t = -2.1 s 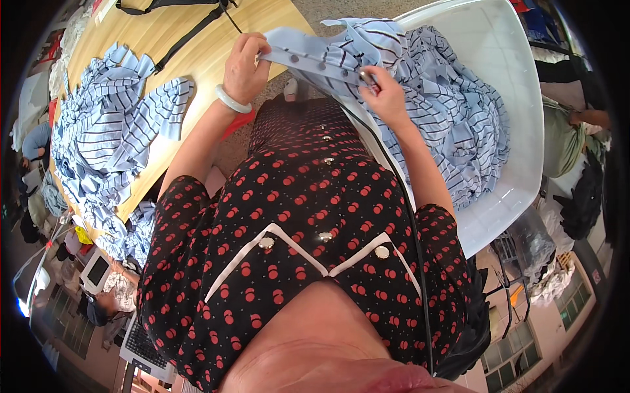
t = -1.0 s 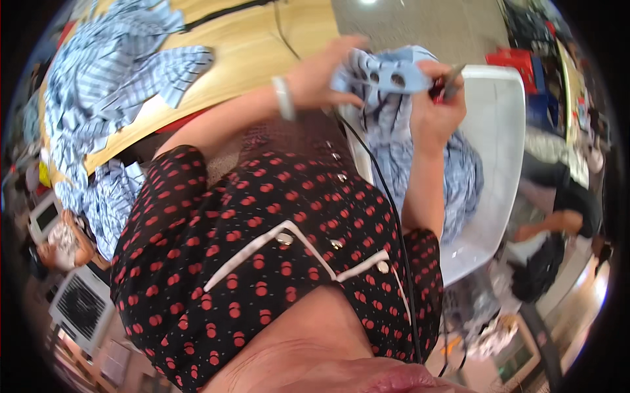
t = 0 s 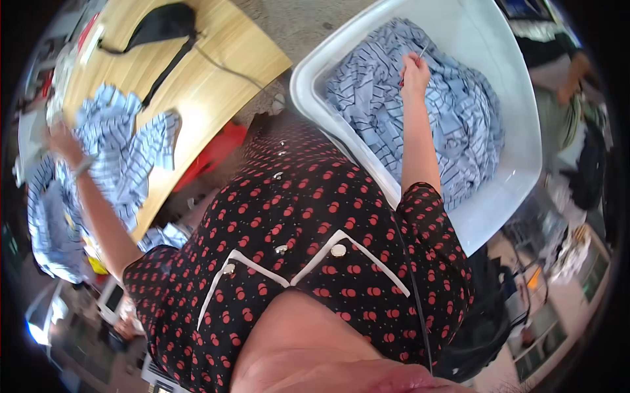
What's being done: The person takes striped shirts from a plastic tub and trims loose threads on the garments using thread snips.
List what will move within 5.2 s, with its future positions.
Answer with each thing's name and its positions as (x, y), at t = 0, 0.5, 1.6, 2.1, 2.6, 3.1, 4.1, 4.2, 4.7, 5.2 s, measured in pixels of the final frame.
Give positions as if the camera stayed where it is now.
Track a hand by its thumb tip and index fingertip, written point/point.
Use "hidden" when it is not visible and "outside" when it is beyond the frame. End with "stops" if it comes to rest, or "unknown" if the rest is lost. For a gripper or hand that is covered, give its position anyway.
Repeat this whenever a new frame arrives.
light blue striped shirt: hidden hidden (392, 89) (497, 110) (421, 85) (305, 23) (314, 90) (318, 89) (341, 92) (333, 83)
red-handled thread snips: (415, 61) (399, 110) (419, 95) (493, 119) (463, 92) (411, 78) (357, 97) (364, 113) (419, 100) (370, 92)
left hand: (89, 130)/(80, 124) (334, 43)/(319, 25) (354, 37)/(335, 23) (379, 63)/(373, 67) (370, 65)/(364, 69) outside (276, 60)/(285, 42) (283, 65)/(300, 51) (302, 93)/(297, 86) (333, 81)/(318, 88)
right hand: (399, 56)/(403, 53) (394, 108)/(394, 107) (407, 92)/(409, 94) (482, 120)/(480, 114) (462, 129)/(438, 105) (400, 75)/(392, 76) (339, 106)/(341, 100) (350, 129)/(349, 120) (403, 113)/(402, 104) (355, 110)/(358, 73)

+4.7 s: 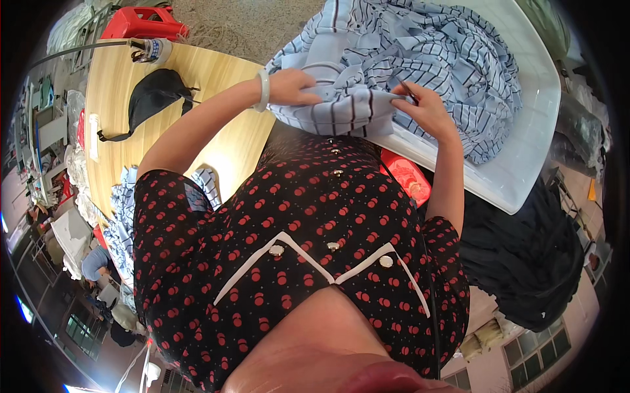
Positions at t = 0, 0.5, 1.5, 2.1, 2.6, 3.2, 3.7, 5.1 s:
light blue striped shirt: (333, 93) (325, 87) outside (232, 89) (310, 39) (320, 57) (307, 37) (307, 37)
red-handled thread snips: (408, 93) (367, 89) hidden (397, 20) (396, 32) (381, 53) (335, 52) (351, 62)
left hand: (307, 95)/(303, 89) (325, 85)/(317, 90) (64, 215)/(94, 114) (142, 61)/(209, 9) (257, 63)/(314, 51) (317, 64)/(324, 52) (334, 73)/(339, 85) (341, 85)/(339, 97)
right hand: (393, 106)/(394, 98) (351, 106)/(356, 73) unknown

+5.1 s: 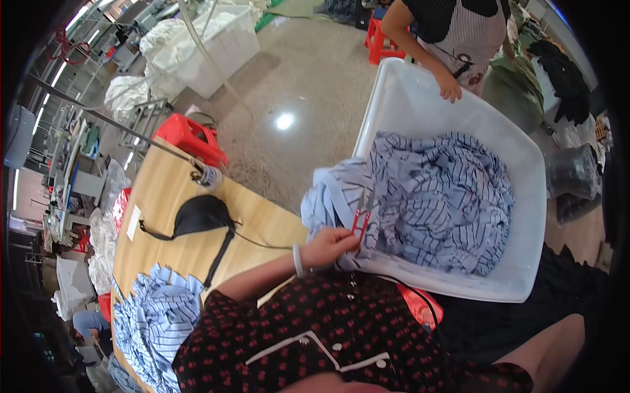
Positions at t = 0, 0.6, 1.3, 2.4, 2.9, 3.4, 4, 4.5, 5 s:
light blue striped shirt: (335, 201) (335, 201) (335, 201) (335, 201) (335, 201) (339, 208) (338, 213) stops
red-handled thread snips: (361, 220) (363, 218) (363, 210) (369, 207) (385, 202) (385, 213) (379, 217) (379, 175) (396, 181)
left hand: (354, 238)/(353, 247) (358, 239)/(359, 247) (358, 231)/(357, 239) (359, 232)/(359, 237) (347, 237)/(352, 235) (337, 235)/(344, 221) (331, 241)/(337, 220) (325, 237)/(339, 226) (335, 221)/(346, 212)

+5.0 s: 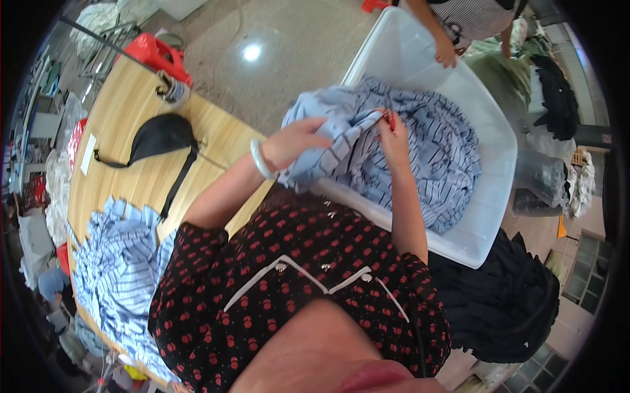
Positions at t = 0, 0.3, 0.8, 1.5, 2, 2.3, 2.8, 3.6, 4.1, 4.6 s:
red-handled thread snips: (389, 117) (387, 124) (359, 141) (366, 142) (360, 139) (367, 129) (356, 135) (361, 135) (355, 134) (369, 128)
left hand: (329, 142)/(340, 134) (335, 136)/(344, 130) (334, 137)/(344, 139) (336, 131)/(345, 136) (343, 130)/(347, 136) (325, 133)/(331, 140) (327, 124)/(333, 127) (328, 122)/(336, 126) (337, 127)/(342, 132) (316, 123)/(322, 127)
right hand: (378, 117)/(375, 112) (384, 130)/(389, 118) (357, 150)/(361, 130) (362, 149)/(364, 136) (347, 144)/(355, 122) (354, 133)/(360, 117) (349, 144)/(359, 127) (355, 142)/(361, 131) (343, 139)/(354, 118) (356, 134)/(366, 118)

